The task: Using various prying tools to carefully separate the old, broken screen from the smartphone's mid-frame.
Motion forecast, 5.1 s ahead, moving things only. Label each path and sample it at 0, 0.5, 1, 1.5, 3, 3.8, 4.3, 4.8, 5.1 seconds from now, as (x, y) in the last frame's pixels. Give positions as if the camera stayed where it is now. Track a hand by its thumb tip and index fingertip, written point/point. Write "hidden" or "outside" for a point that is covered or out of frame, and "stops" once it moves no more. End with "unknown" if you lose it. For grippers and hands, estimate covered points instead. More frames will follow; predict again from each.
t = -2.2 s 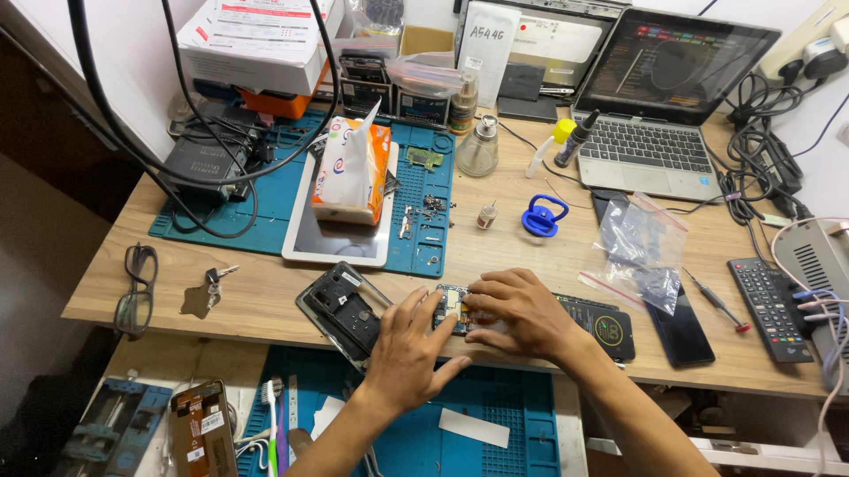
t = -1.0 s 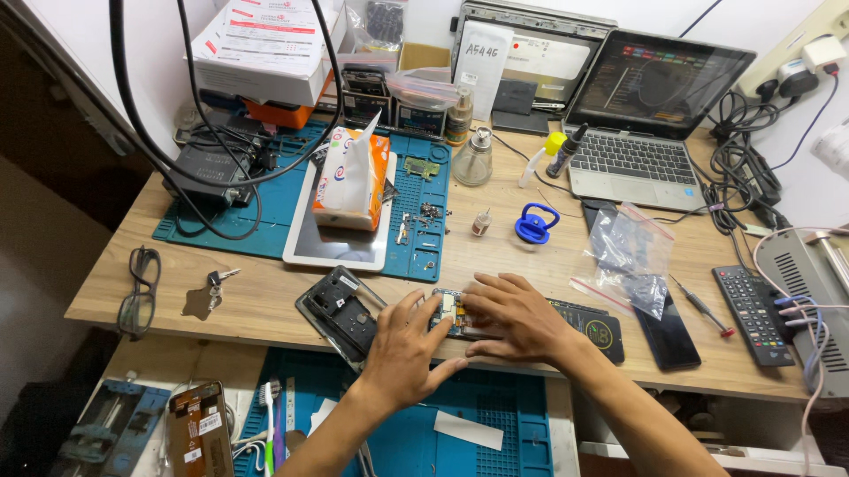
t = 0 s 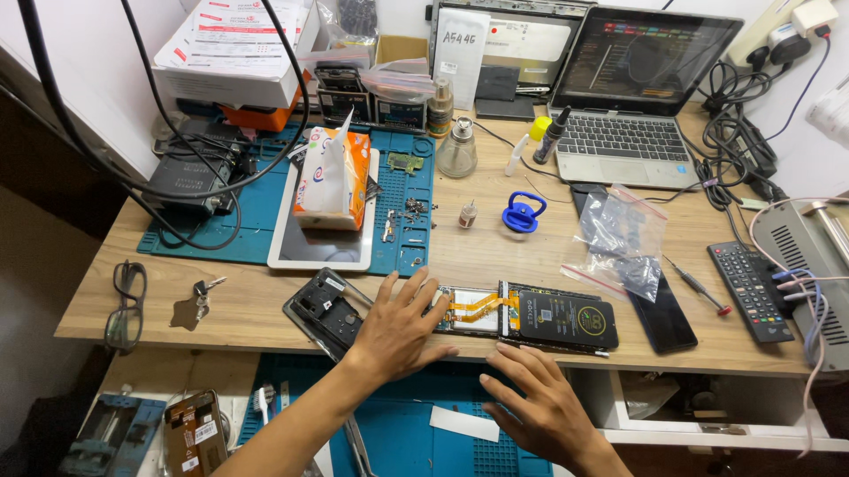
metal tweezers: (356, 448) (356, 448) (356, 448) (348, 443) (503, 365) (507, 367) (518, 373) (574, 384) (543, 399)
left hand: (459, 352)/(447, 296) (454, 351)/(444, 298) (339, 400)/(344, 372) (368, 360)/(367, 334) (435, 341)/(428, 314) (436, 343)/(422, 302) (432, 344)/(424, 312) (465, 415)/(462, 412) (467, 401)/(458, 384)
right hand: (483, 403)/(484, 382) (491, 438)/(492, 416) (398, 453)/(394, 444) (371, 452)/(352, 426) (483, 358)/(487, 348) (485, 361)/(489, 350) (500, 365)/(497, 349) (559, 377)/(549, 354) (522, 393)/(519, 372)

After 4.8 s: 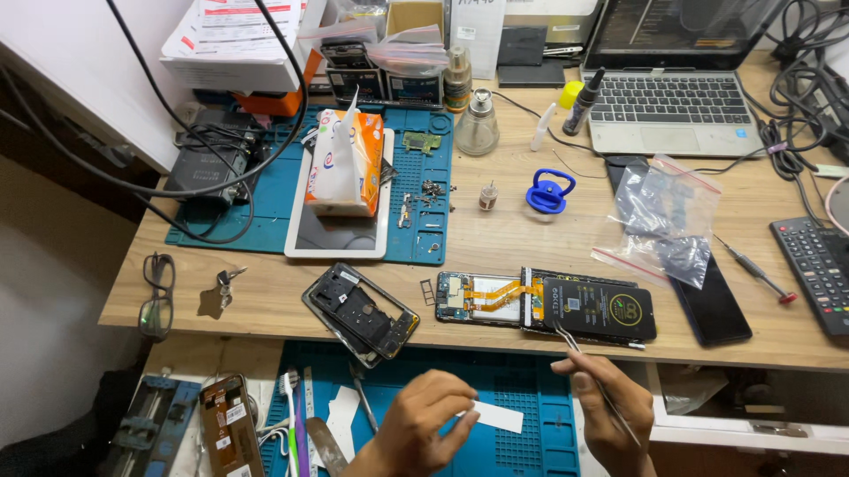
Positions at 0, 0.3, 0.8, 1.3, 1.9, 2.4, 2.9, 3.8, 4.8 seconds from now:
metal tweezers: (597, 387) (562, 400) (544, 398) (542, 392) (537, 353) (511, 318) (505, 310) stops
left hand: (478, 414)/(476, 411) (481, 399)/(472, 379) (479, 345)/(455, 299) stops
right hand: (580, 378)/(571, 353) (540, 393)/(537, 370) (525, 394)/(520, 375) (526, 390)/(533, 374) (523, 357)/(521, 338) (500, 325)/(495, 315) (491, 319)/(486, 309) stops

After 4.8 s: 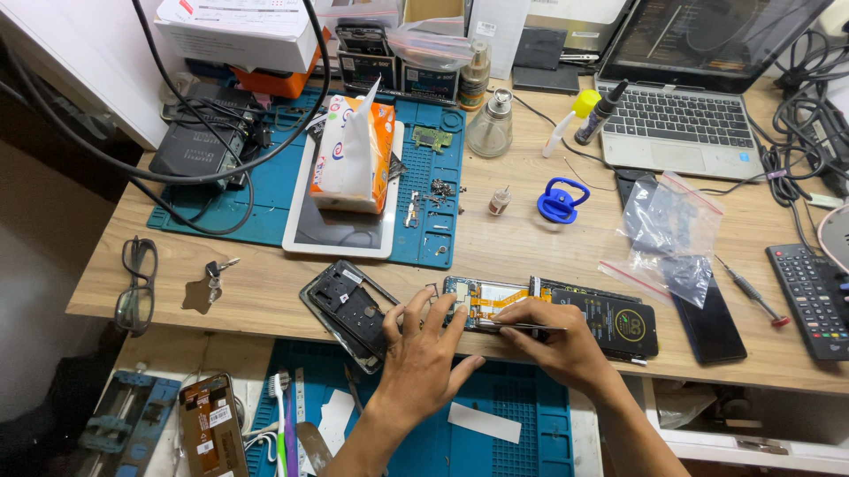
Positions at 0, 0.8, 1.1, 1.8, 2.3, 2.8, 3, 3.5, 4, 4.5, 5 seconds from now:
metal tweezers: (521, 326) (523, 326) (523, 326) (521, 326) (526, 328) (525, 329) (524, 329) (548, 378) (571, 415) (571, 403) (569, 396)
right hand: (501, 332)/(499, 324) (501, 332)/(498, 324) (502, 332)/(499, 324) (502, 332)/(500, 324) (507, 334)/(505, 323) (503, 332)/(503, 326) (504, 333)/(506, 327) (523, 374)/(525, 362) (546, 417)/(548, 402) (548, 402)/(548, 389) (547, 398)/(548, 382)

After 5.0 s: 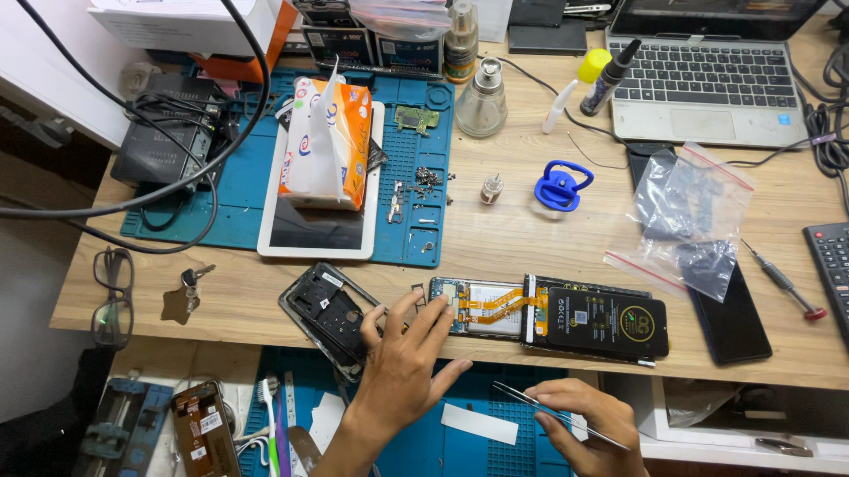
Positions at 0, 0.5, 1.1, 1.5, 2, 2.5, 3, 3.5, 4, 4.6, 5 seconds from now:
metal tweezers: (560, 415) (553, 414) (553, 415) (553, 416) (554, 421) (545, 420) (556, 381) (548, 369) (531, 343) (526, 334) (515, 333)
right hand: (536, 415)/(537, 400) (530, 413)/(530, 397) (531, 416)/(532, 398) (530, 417)/(531, 399) (530, 421)/(530, 403) (522, 420)/(521, 406) (529, 382)/(528, 369) (522, 372)/(520, 357) (512, 348)/(511, 336) (507, 341)/(505, 327) (499, 339)/(494, 327)

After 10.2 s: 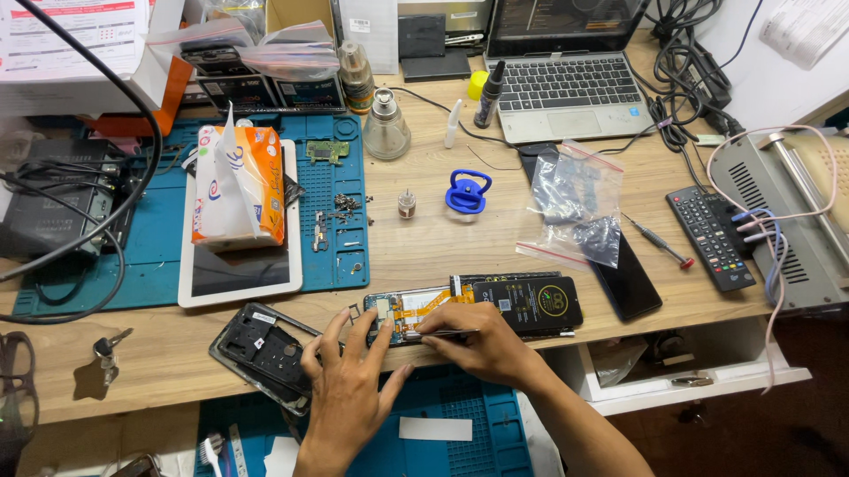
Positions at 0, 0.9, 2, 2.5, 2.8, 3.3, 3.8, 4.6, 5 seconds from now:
metal tweezers: (442, 333) (439, 334) (442, 335) (459, 327) (502, 240) (463, 238) (458, 248) stops
black phone mid-frame: (268, 352) (268, 352) (268, 352) (268, 352) (268, 352) (268, 352) (268, 368) (289, 389) (318, 392)
left hand: (409, 369)/(389, 326) (409, 367)/(388, 325) (409, 367)/(388, 325) (410, 368)/(388, 326) (410, 371)/(388, 326) (155, 385)/(159, 349) (152, 388)/(159, 359) (232, 399)/(223, 342) (255, 386)/(241, 339)
right hand: (423, 340)/(421, 334) (424, 342)/(420, 334) (426, 343)/(420, 337) (436, 331)/(432, 323) (494, 249)/(497, 245) (484, 240)/(477, 233) (301, 417)/(300, 349) (358, 399)/(340, 364) (383, 383)/(355, 377)

